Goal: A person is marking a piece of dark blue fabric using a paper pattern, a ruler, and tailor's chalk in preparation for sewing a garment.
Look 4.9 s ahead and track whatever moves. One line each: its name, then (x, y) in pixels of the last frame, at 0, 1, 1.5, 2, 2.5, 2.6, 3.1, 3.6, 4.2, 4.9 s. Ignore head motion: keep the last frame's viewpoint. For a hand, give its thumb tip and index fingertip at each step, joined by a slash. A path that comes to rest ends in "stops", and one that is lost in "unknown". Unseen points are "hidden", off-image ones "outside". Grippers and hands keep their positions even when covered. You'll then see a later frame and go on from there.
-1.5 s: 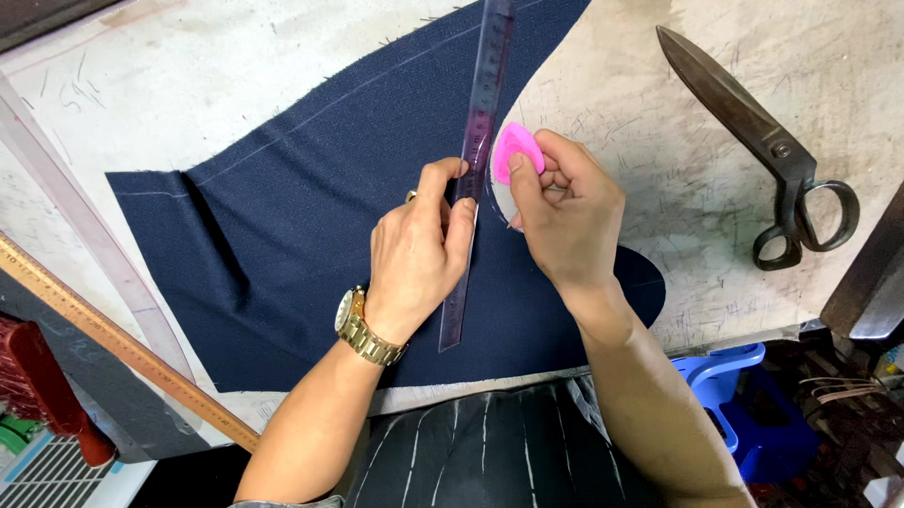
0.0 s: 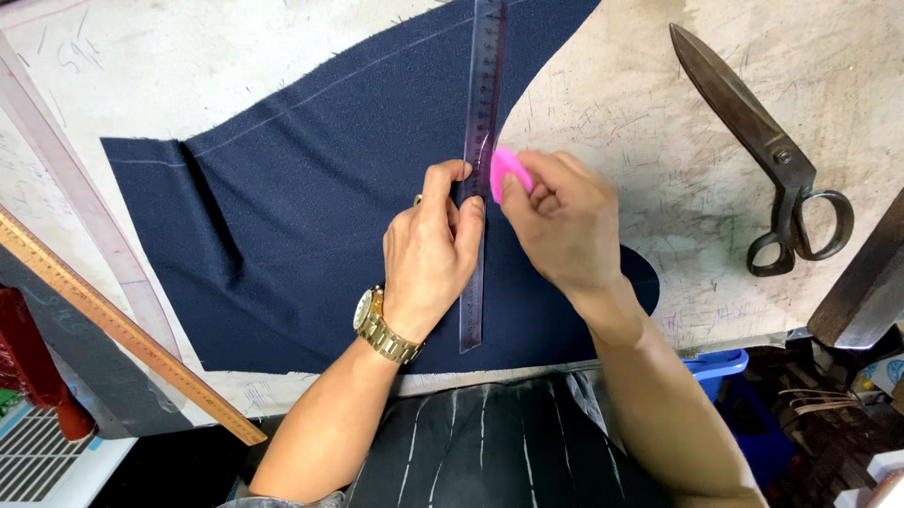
clear plastic ruler: (479, 162) (474, 193) (478, 201) (481, 217) (486, 220) (486, 219) (489, 233) (498, 250) (502, 242) (512, 250)
pink tailor's chalk: (508, 174) (522, 195) (511, 175) (536, 193) (511, 198) (519, 213) (512, 207) (538, 221) (516, 217) (524, 222)
left hand: (470, 203)/(469, 174) (472, 223)/(466, 200) (480, 226)/(469, 204) (485, 243)/(475, 224) (486, 240)/(474, 221) (487, 241)/(475, 222) (498, 253)/(483, 239) (506, 260)/(491, 250) (508, 254)/(493, 245) (520, 259)/(504, 253)
right hand: (515, 173)/(518, 157) (524, 196)/(526, 178) (517, 176)/(516, 159) (539, 195)/(537, 178) (511, 201)/(510, 187) (517, 209)/(516, 198) (514, 208)/(511, 196) (531, 222)/(528, 212) (518, 220)/(513, 212) (527, 225)/(517, 214)

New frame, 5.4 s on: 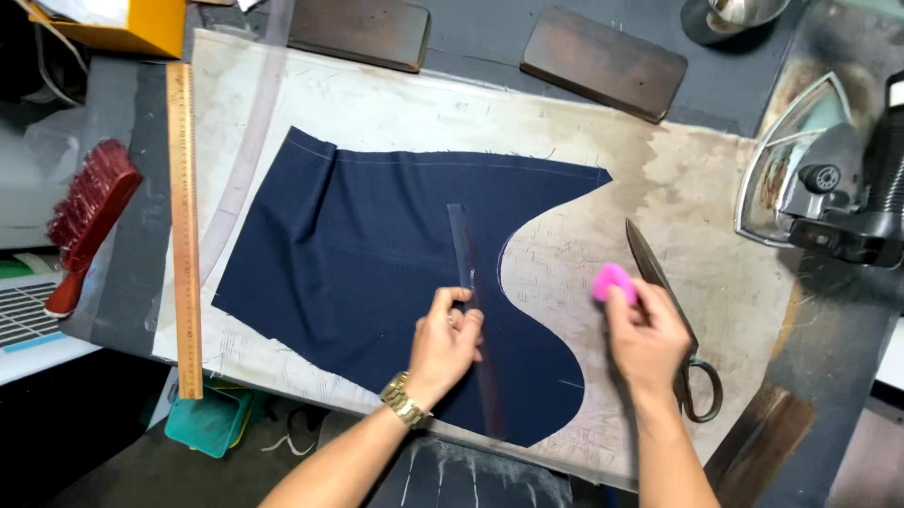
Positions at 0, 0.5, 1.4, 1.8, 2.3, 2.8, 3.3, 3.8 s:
clear plastic ruler: (475, 317) (460, 321) (486, 317) (487, 310) (488, 305) (490, 304) (494, 312) (494, 311)
pink tailor's chalk: (613, 284) (618, 305) (530, 284) (525, 281) (507, 280) stops
left hand: (473, 313)/(468, 298) (459, 324)/(449, 307) (484, 320)/(475, 300) (484, 318)/(479, 299) (488, 313)/(479, 294) (489, 311)/(479, 294) (494, 320)/(484, 306) (495, 317)/(482, 305)
right hand: (609, 290)/(618, 281) (622, 309)/(632, 299) (534, 286)/(542, 269) (528, 285)/(535, 270) (508, 282)/(514, 268) (505, 283)/(508, 270) (514, 288)/(517, 275) (507, 290)/(506, 278)

